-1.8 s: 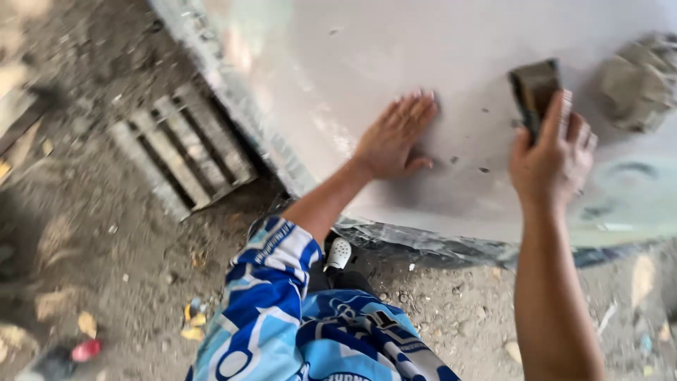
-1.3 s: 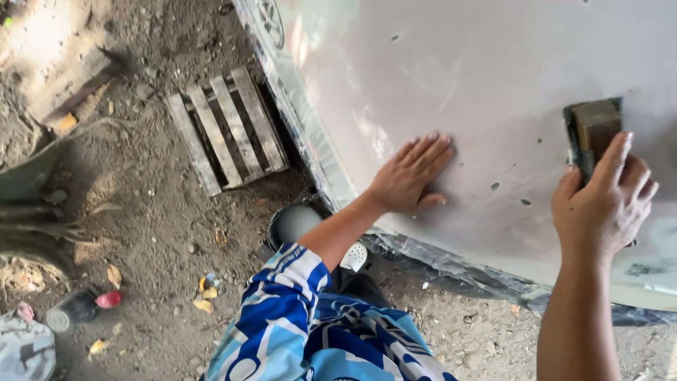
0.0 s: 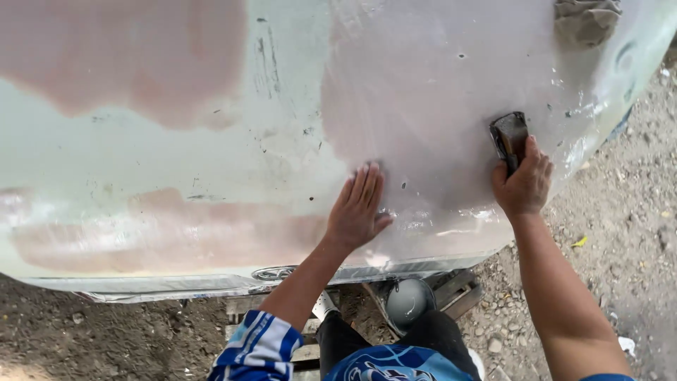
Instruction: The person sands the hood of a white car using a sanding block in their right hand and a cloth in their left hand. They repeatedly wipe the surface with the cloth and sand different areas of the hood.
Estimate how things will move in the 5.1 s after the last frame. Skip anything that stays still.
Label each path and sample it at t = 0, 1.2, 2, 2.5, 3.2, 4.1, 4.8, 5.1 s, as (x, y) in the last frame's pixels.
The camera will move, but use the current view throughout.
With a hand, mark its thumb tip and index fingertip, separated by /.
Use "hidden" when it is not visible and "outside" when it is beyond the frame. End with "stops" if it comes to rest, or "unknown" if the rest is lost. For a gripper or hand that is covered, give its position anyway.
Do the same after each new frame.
dark rectangular sanding block: (513, 146) (506, 139) (482, 280) (486, 282) (513, 143) (495, 146) (448, 189) (507, 133)
left hand: (394, 219)/(377, 173) (424, 203)/(408, 147) (449, 228)/(470, 183) (485, 227)/(503, 175) (406, 133)/(396, 69) (407, 139)/(395, 76) (412, 135)/(402, 69) (411, 137)/(401, 71)
right hand: (506, 164)/(534, 138) (499, 160)/(529, 133) (472, 278)/(498, 280) (475, 283)/(498, 282) (497, 161)/(533, 142) (483, 165)/(516, 144) (444, 203)/(471, 182) (491, 157)/(527, 134)

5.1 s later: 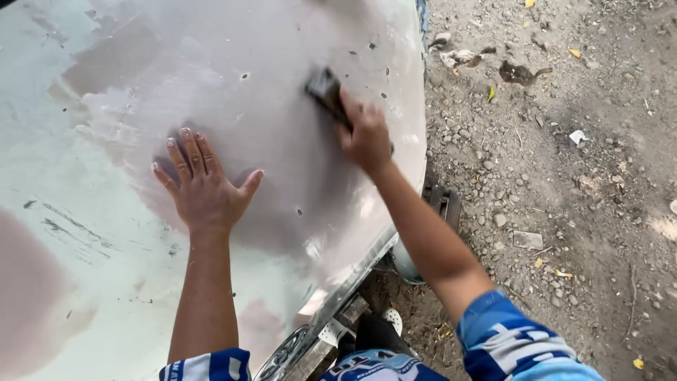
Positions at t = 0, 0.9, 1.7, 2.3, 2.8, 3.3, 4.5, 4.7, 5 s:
dark rectangular sanding block: (332, 98) (337, 97) (348, 99) (346, 130) (324, 159) (319, 186) (342, 86) (320, 176) (329, 81)
left hand: (261, 175)/(196, 134) (256, 174)/(191, 134) (254, 178)/(190, 137) (260, 188)/(199, 148) (252, 187)/(187, 148) (248, 186)/(184, 146) (251, 183)/(188, 145) stops
right hand: (341, 125)/(346, 87) (343, 133)/(352, 96) (344, 128)/(352, 93) (344, 151)/(366, 120) (331, 182)/(343, 147) (324, 208)/(333, 171) (336, 115)/(359, 85) (317, 199)/(335, 164) (329, 113)/(349, 79)

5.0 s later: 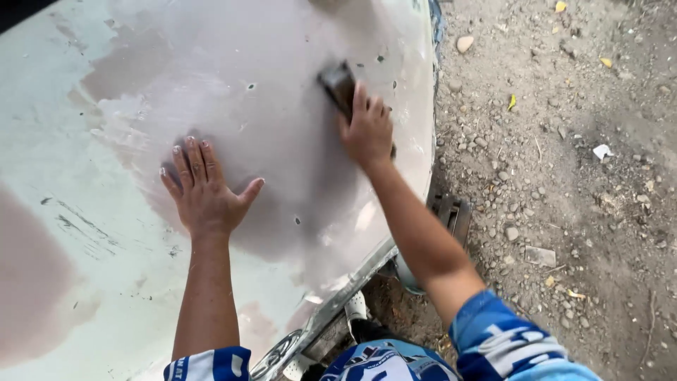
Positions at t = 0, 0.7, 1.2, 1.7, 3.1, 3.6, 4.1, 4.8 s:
dark rectangular sanding block: (343, 92) (328, 169) (335, 143) (335, 121) (339, 99) (345, 92) (329, 93) (319, 193)
right hand: (341, 123)/(362, 91) (330, 190)/(348, 158) (338, 165)/(356, 131) (338, 140)/(355, 107) (348, 119)/(352, 86) (344, 109)/(358, 73) (328, 115)/(341, 81) (322, 206)/(334, 172)

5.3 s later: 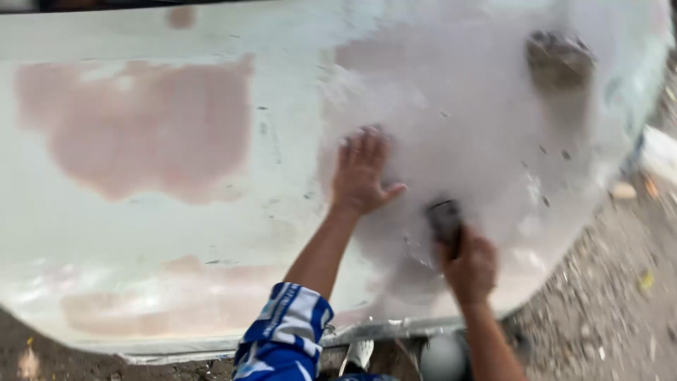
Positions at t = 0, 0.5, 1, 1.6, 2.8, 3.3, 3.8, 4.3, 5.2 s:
dark rectangular sanding block: (447, 229) (443, 213) (447, 213) (478, 167) (434, 232) (406, 226) (413, 219) (420, 274) (491, 356)
left hand: (402, 188)/(382, 136) (385, 184)/(367, 136) (391, 186)/(372, 139) (391, 198)/(375, 149) (390, 190)/(373, 142) (387, 185)/(375, 144) (379, 189)/(371, 152) (388, 263)/(394, 210) (422, 309)/(462, 283)
right hand: (438, 241)/(468, 221) (430, 226)/(455, 211) (437, 218)/(461, 204) (468, 183)/(497, 161) (424, 246)/(457, 224) (397, 244)/(421, 220) (409, 238)/(430, 215) (410, 296)/(434, 265) (519, 351)/(503, 338)

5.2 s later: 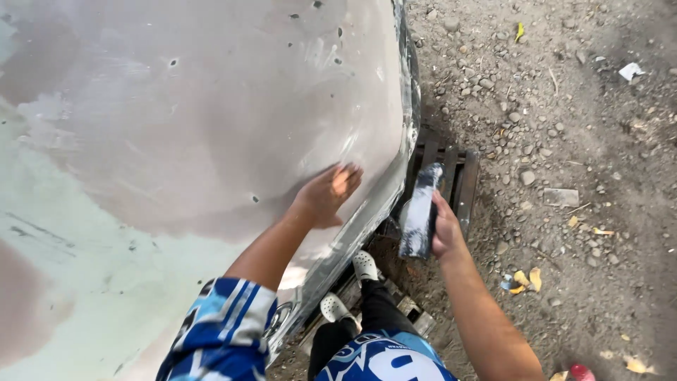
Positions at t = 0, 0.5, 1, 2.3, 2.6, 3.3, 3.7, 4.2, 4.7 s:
dark rectangular sanding block: (421, 212) (390, 233) (453, 237) (372, 145) (354, 81) (334, 135) (331, 137) (335, 135) (327, 94)
left hand: (345, 224)/(358, 177) (343, 237)/(342, 196) (397, 158)/(382, 100) (333, 145)/(297, 96) (285, 129)/(245, 68) (281, 126)/(242, 65) (283, 128)/(243, 69) stops
right hand: (436, 190)/(421, 189) (407, 214)/(387, 216) (469, 223)/(447, 219) (366, 167)/(381, 139) (354, 108)/(367, 80) (325, 159)/(345, 128) (324, 163)/(342, 133) (329, 156)/(347, 128) (327, 121)/(341, 91)

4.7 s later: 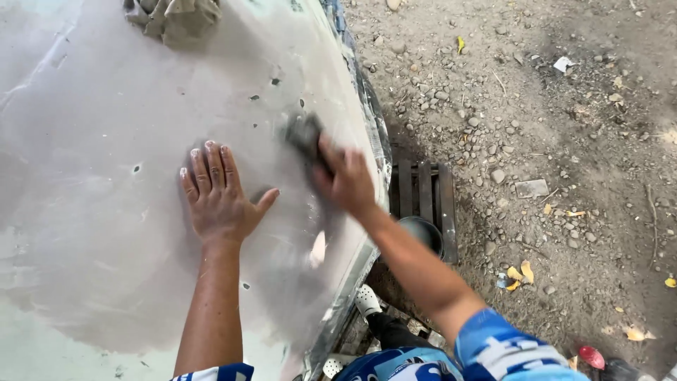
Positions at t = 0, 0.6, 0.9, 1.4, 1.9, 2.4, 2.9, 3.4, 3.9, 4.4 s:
dark rectangular sanding block: (310, 144) (320, 108) (304, 161) (313, 172) (311, 163) (318, 113) (342, 95) (341, 111) (332, 139) (321, 165)
left hand: (275, 192)/(219, 145) (275, 191)/(222, 143) (275, 190)/(221, 144) (276, 187)/(223, 142) (274, 185)/(224, 143) (277, 182)/(226, 141) stops
right hand: (316, 169)/(323, 138) (317, 135)/(340, 100) (310, 196)/(329, 158) (317, 190)/(343, 163) (315, 193)/(338, 162) (321, 140)/(348, 123) (333, 120)/(361, 114) (334, 137)/(360, 124) (329, 169)/(352, 155) (322, 197)/(346, 169)

